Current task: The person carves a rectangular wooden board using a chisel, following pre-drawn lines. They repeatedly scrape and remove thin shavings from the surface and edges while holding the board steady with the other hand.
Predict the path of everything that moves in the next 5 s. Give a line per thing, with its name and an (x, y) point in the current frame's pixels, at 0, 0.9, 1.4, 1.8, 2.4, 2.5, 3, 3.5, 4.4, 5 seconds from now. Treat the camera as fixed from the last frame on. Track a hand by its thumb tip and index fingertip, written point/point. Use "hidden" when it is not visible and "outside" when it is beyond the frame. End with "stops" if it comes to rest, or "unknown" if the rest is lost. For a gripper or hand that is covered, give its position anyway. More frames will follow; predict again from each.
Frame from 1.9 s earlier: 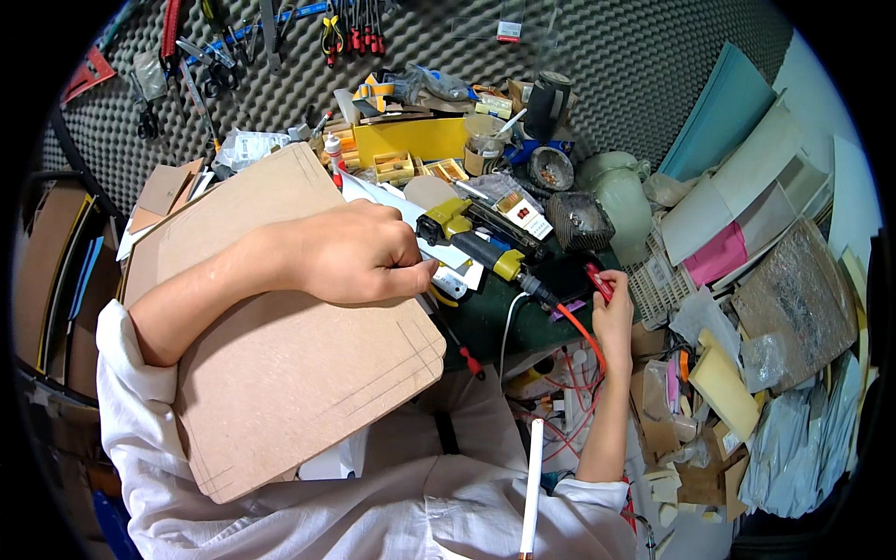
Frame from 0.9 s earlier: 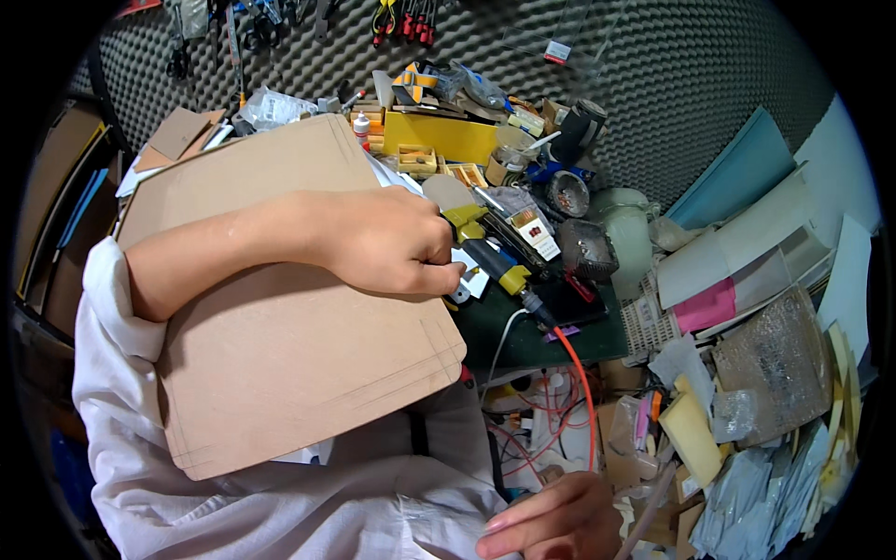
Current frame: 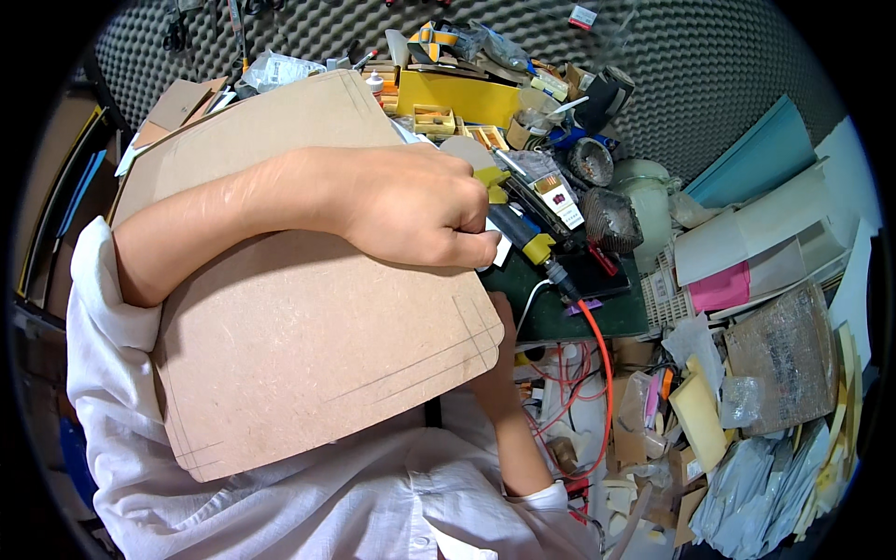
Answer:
metal file with red and black handle: hidden (510, 351) (515, 378) (507, 358) (513, 363) (511, 365) (494, 372) stops
left hand: (496, 245)/(422, 242) (495, 245)/(419, 239) (489, 246)/(415, 238) (492, 246)/(421, 239) (494, 249)/(424, 239) (495, 250)/(423, 239) (481, 255)/(404, 241) stops
right hand: (466, 310)/(471, 296) (494, 388)/(500, 356) (499, 405)/(512, 370) (488, 386)/(503, 359) (488, 370)/(482, 365) (487, 370)/(480, 369) (459, 375)/(483, 361) (474, 379)/(485, 365) (473, 375)/(486, 368) (455, 378)/(481, 368)

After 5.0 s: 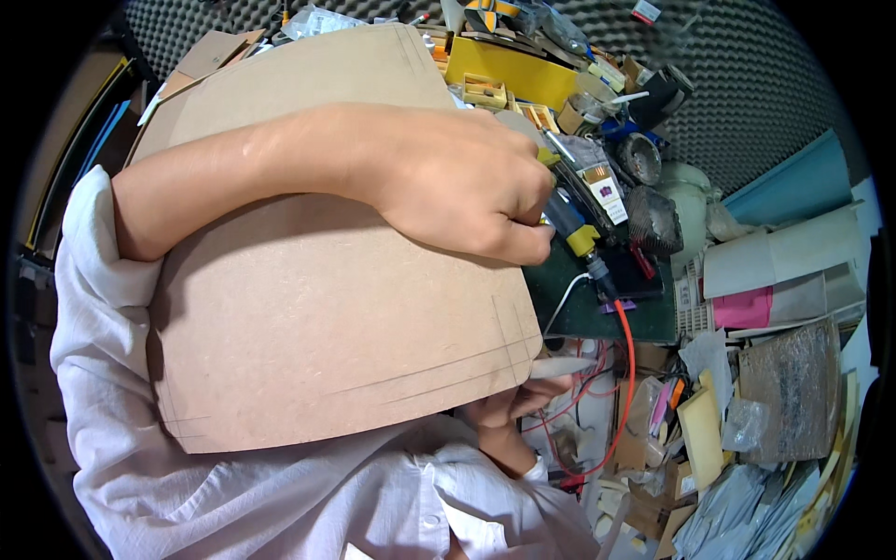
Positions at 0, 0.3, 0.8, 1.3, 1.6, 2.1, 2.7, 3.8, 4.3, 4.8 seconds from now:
rectangular wooden board with pencil lines: (321, 230) (320, 231) (322, 231) (319, 231) (327, 229) (338, 219) (347, 218) (323, 230) stops
metal file with red and black handle: (538, 370) (534, 368) (530, 371) (534, 372) (532, 372) (537, 383) (537, 390) (533, 372) (534, 371) (529, 366)
right hand: (489, 368)/(519, 362) (495, 369)/(514, 370) (499, 368)/(504, 374) (514, 378)/(512, 367) (504, 376)/(523, 362) (486, 387)/(507, 365) (481, 396)/(498, 370) (492, 375)/(520, 369) (500, 370)/(515, 365) (490, 365)/(506, 368)

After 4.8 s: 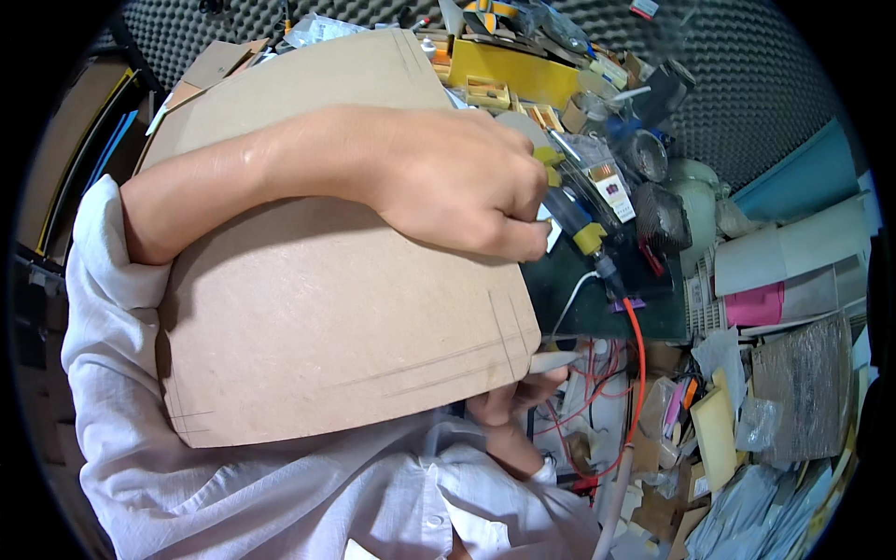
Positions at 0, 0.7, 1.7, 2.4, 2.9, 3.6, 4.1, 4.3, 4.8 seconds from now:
rectangular wooden board with pencil lines: (323, 232) (326, 230) (329, 234) (327, 231) (326, 231) (343, 223) (339, 223) (330, 227) (327, 229)
metal file with red and black handle: (535, 364) (533, 359) (513, 351) (537, 362) (538, 360) (552, 341) (539, 382) (535, 375) (544, 369)
right hand: (496, 364)/(511, 367) (488, 363)/(509, 365) (481, 369)/(498, 364) (500, 359)/(517, 365) (501, 358)/(522, 363) (529, 356)/(535, 350) (512, 379)/(529, 367) (507, 380)/(520, 371) (513, 373)/(517, 362)

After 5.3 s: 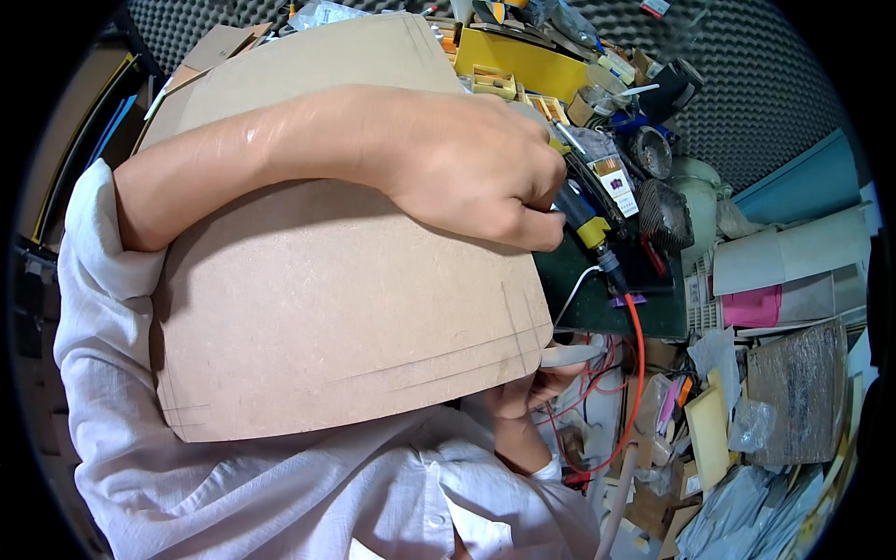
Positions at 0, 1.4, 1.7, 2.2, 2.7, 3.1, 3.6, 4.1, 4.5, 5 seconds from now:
rectangular wooden board with pencil lines: (330, 217) (332, 214) (332, 212) (331, 214) (329, 215) (333, 214) (337, 211) (337, 214) (341, 212) (351, 217)
metal file with red and black handle: (547, 357) (536, 354) (539, 352) (541, 354) (540, 345) (542, 322) (536, 346) (538, 298) (533, 317) (499, 343)
left hand: (560, 228)/(481, 206) (549, 229)/(472, 199) (552, 228)/(470, 200) (554, 229)/(473, 201) (551, 229)/(478, 200) (547, 224)/(470, 202) (553, 226)/(466, 199) (548, 227)/(466, 201) (545, 227)/(464, 203) (539, 224)/(462, 198)
right hand: (511, 363)/(528, 351) (514, 359)/(531, 343) (506, 350)/(536, 344) (493, 353)/(522, 355) (491, 349)/(521, 356) (508, 329)/(532, 332) (490, 341)/(519, 343) (499, 331)/(521, 326) (494, 344)/(518, 334) (479, 346)/(505, 339)

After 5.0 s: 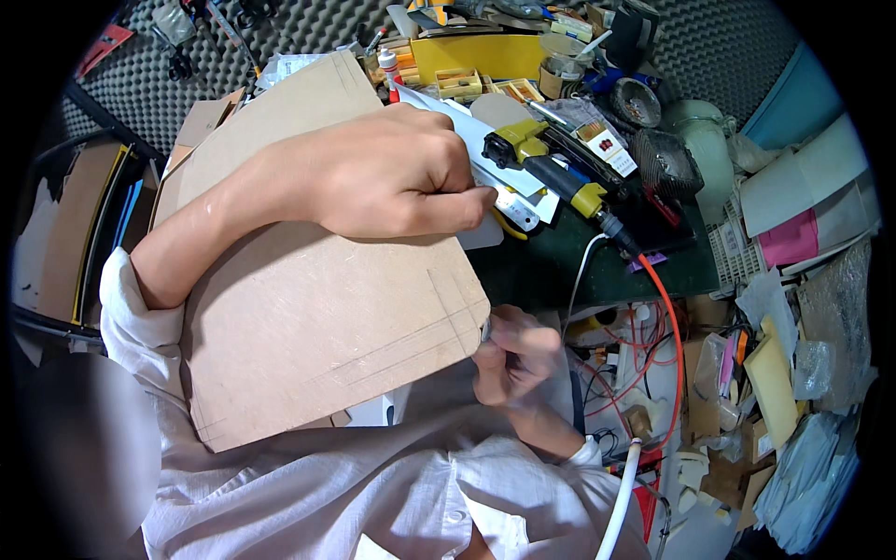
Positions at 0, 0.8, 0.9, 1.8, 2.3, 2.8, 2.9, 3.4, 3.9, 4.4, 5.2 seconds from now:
metal file with red and black handle: (486, 333) (513, 299) (519, 309) (517, 318) (520, 305) (554, 249) (526, 212) (564, 230) (521, 287) (526, 330) (540, 329)
right hand: (468, 340)/(489, 328) (491, 325)/(509, 309) (491, 329)/(510, 312) (495, 332)/(513, 322) (495, 328)/(517, 315) (516, 306)/(522, 246) (496, 298)/(515, 243) (560, 240)/(538, 220) (499, 334)/(515, 302) (491, 344)/(502, 337) (500, 343)/(513, 344)

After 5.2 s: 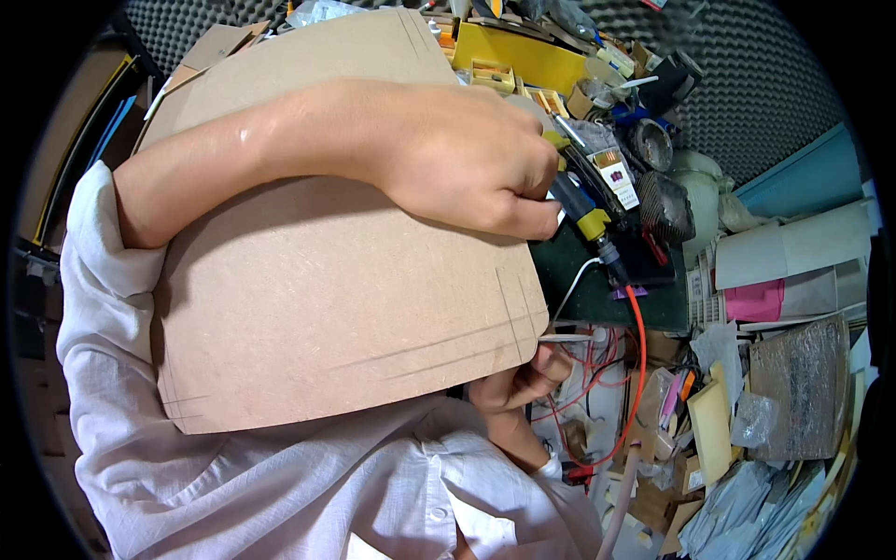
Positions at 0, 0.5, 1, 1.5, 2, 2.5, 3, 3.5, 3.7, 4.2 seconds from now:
rectangular wooden board with pencil lines: (326, 210) (325, 211) (325, 210) (330, 210) (331, 212) (349, 214) (355, 218) (356, 217) (355, 214) (333, 208)
metal file with red and black handle: (545, 339) (542, 334) (543, 344) (544, 338) (524, 332) (497, 317) (489, 324) (473, 310) (484, 315) (506, 336)
left hand: (548, 217)/(475, 194) (547, 219)/(474, 192) (545, 218)/(471, 191) (543, 217)/(470, 191) (538, 210)/(469, 194) (527, 211)/(455, 187) (520, 207)/(451, 184) (513, 202)/(448, 181) (524, 204)/(449, 178) (536, 206)/(456, 185)
right hand: (501, 345)/(518, 348) (501, 341)/(521, 346) (512, 340)/(529, 348) (501, 335)/(522, 336) (499, 340)/(524, 333) (483, 329)/(507, 325) (477, 330)/(492, 333) (466, 326)/(491, 324) (474, 331)/(496, 319) (479, 350)/(498, 340)

